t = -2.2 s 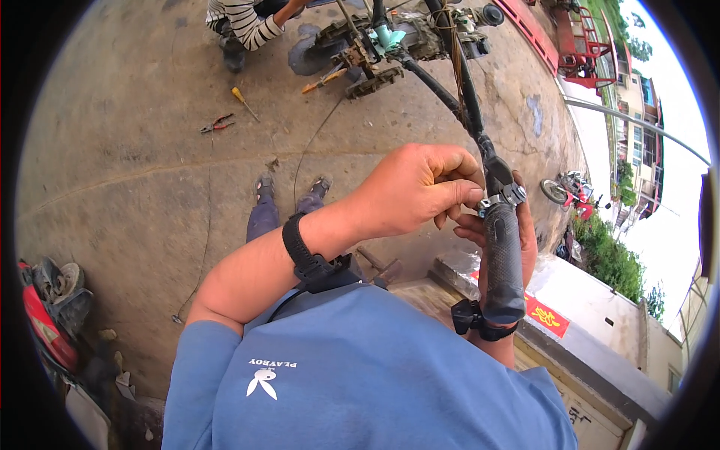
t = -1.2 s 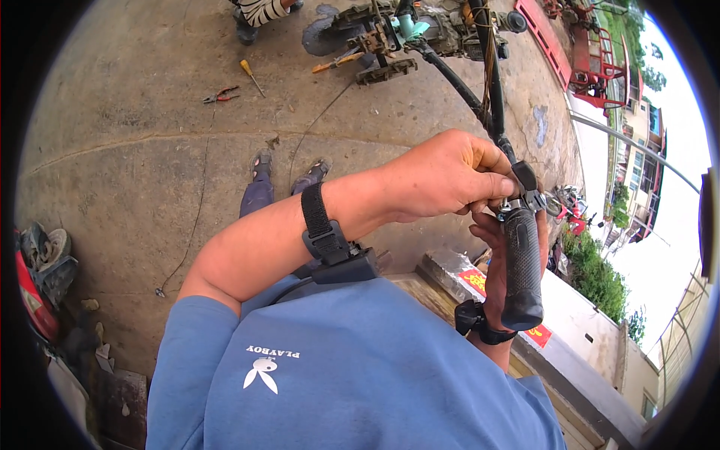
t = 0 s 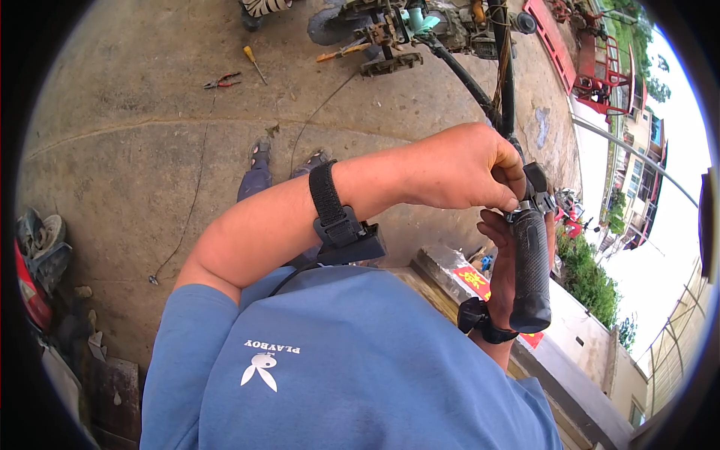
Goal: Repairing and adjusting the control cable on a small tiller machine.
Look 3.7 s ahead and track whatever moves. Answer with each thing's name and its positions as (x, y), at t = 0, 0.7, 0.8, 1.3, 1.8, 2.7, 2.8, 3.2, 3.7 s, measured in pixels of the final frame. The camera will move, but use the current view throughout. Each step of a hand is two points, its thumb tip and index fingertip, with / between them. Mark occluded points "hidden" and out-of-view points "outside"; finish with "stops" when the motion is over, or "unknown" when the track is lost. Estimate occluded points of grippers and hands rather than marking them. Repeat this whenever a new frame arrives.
black throttle lever with metal clamp: (540, 196) (540, 198) (540, 197) (536, 195) (533, 196) (525, 192) stops
right hand: (533, 219)/(544, 187) (533, 219)/(544, 187) (530, 219)/(543, 186) (527, 215)/(538, 185) (520, 213)/(539, 183) (504, 216)/(531, 178) (505, 215)/(533, 178) (507, 216)/(534, 180) (501, 216)/(537, 179)

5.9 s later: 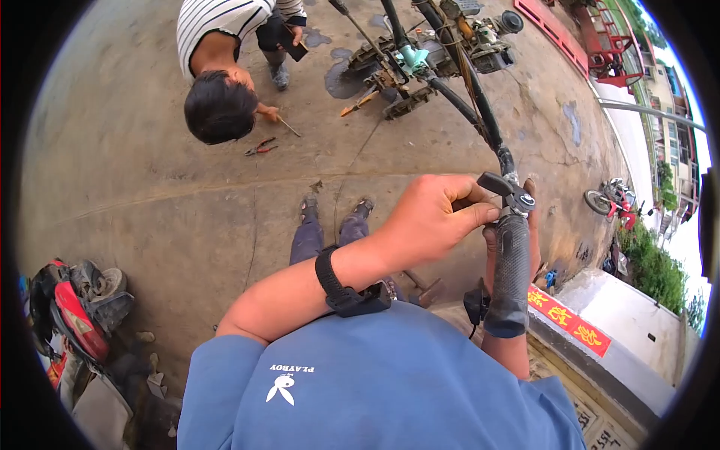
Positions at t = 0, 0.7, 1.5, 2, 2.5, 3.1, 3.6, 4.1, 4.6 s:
black control cable with steel inner wire: (353, 165) (353, 165) (353, 165) (353, 165) (347, 189) (416, 199) (457, 181) (431, 167) (449, 215)
black throttle lever with metal clamp: (515, 197) (501, 195) (503, 224) (484, 295) (495, 332) (509, 235) (540, 227) stops
left hand: (488, 216)/(493, 209) (485, 212)/(488, 204) (505, 240)/(513, 208) (506, 314)/(481, 248) (507, 317)/(501, 279) (503, 258)/(510, 224) (556, 261)/(577, 229) (507, 230)/(502, 224) (516, 234)/(506, 236)
right hand: (494, 224)/(529, 182) (478, 225)/(521, 180) (480, 251)/(523, 212) (360, 260)/(351, 246) (321, 261)/(319, 261) (473, 243)/(472, 238) (524, 223)/(525, 218) (528, 234)/(526, 219) (573, 187)/(554, 180)

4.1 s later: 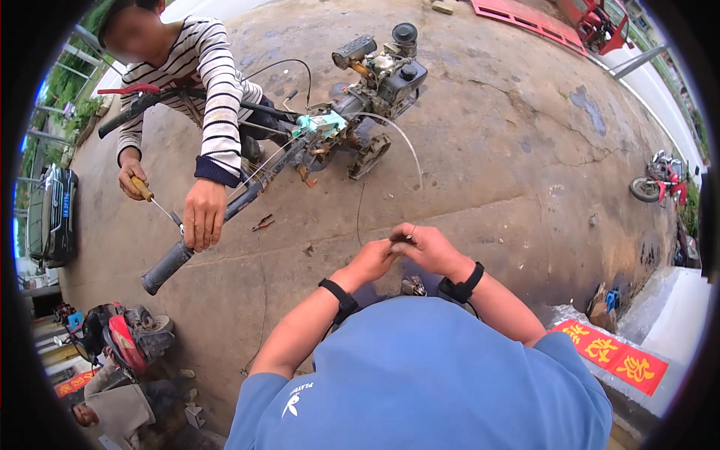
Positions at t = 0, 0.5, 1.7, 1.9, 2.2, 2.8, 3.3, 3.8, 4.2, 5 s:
black control cable with steel inner wire: (361, 208) (374, 251) (371, 206) (365, 196) (412, 173) (388, 140) (333, 166) (313, 190) (325, 193) (322, 207)
left hand: (399, 252)/(400, 247) (389, 254)/(390, 260) (391, 195)/(406, 205) (369, 179)/(393, 184) (322, 165)/(334, 159) (306, 131)/(316, 128) (264, 152)/(281, 147) (257, 178)/(272, 171) (253, 190)/(262, 189) (190, 247)/(179, 240)
right hand: (398, 251)/(395, 232) (392, 168)/(369, 173) (333, 160)/(335, 168) (351, 175)/(335, 173) (403, 181)/(389, 179) (383, 117)/(375, 117) (346, 124)/(340, 127) (313, 151)/(311, 154) (316, 161)/(315, 164) (296, 183)/(298, 185)

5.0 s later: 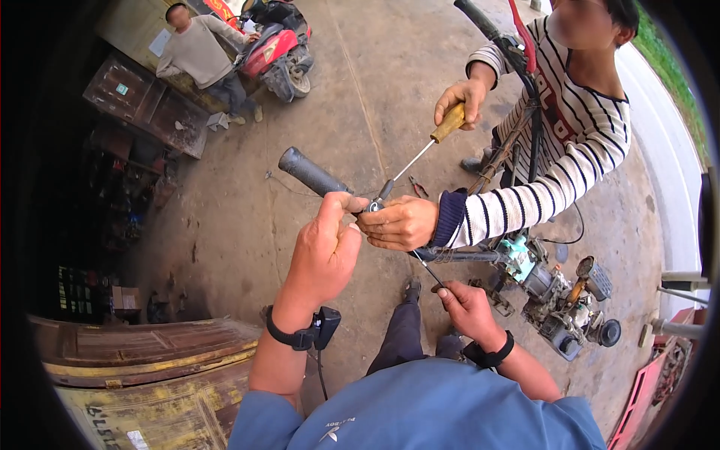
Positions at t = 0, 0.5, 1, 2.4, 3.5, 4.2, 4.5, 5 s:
black control cable with steel inner wire: (432, 273) (426, 266) hidden (502, 328) (486, 349) (425, 362) (420, 353) (421, 329)
left hand: (345, 224)/(352, 201) (354, 225)/(357, 200) (361, 239)/(361, 212) (423, 268)/(430, 248) (402, 371)/(403, 359) (399, 368)/(412, 354) (394, 364)/(406, 350) (382, 359)/(393, 339)
right hand: (440, 293)/(439, 290) (430, 281)/(431, 279) (419, 259)/(427, 264) (533, 388)/(535, 384) (570, 305)/(572, 295) (371, 223)/(356, 232) (373, 233)/(361, 243) (376, 241)/(368, 252)

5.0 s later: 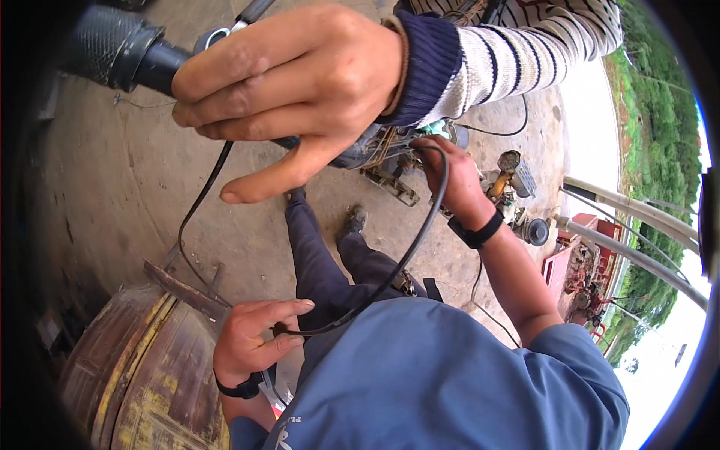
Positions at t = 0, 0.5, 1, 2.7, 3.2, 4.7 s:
black control cable with steel inner wire: (366, 304) (317, 248) (324, 219) (319, 160) (412, 193) (433, 225)
left hand: (304, 341)/(310, 308) (267, 329)/(261, 306) (255, 316)/(243, 296) (388, 213)/(405, 190) (407, 267)/(420, 258) (436, 197)/(436, 192)
right hand: (233, 149)/(218, 183) (410, 171)/(419, 151) (403, 182)/(420, 156) (381, 281)/(378, 288) (449, 320)/(444, 317) (459, 242)/(464, 241)

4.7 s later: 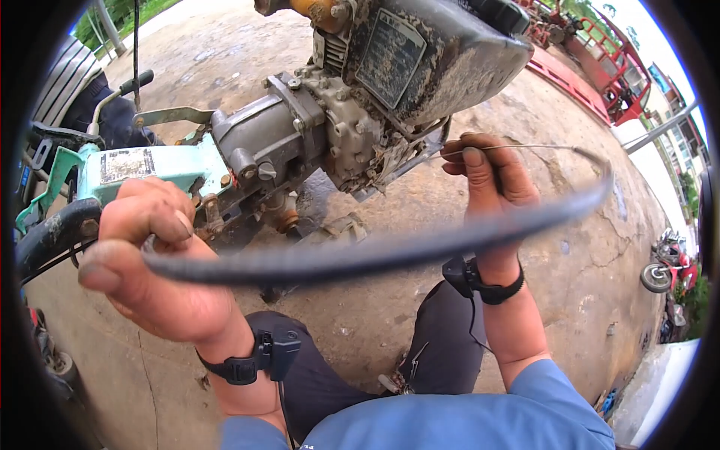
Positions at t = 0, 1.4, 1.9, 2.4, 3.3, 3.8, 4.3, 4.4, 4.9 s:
black control cable with steel inner wire: (338, 263) (290, 279) (290, 262) (339, 253) (293, 280) (356, 238) (310, 250) stops
left hand: (99, 261)/(173, 217) (192, 298)/(178, 274) (225, 291)/(204, 262) (241, 282)/(219, 262) (261, 263)/(253, 251) (308, 246)/(297, 231) (396, 168)/(402, 182) (397, 164)/(406, 182) (387, 165)/(391, 161)
right hand: (466, 158)/(465, 141) (402, 135)/(405, 124) (400, 126)/(400, 106) (408, 120)/(413, 108) (396, 164)/(398, 158) (564, 252)/(543, 234) (449, 243)/(440, 231) (449, 244)/(440, 233) (430, 234)/(421, 217)

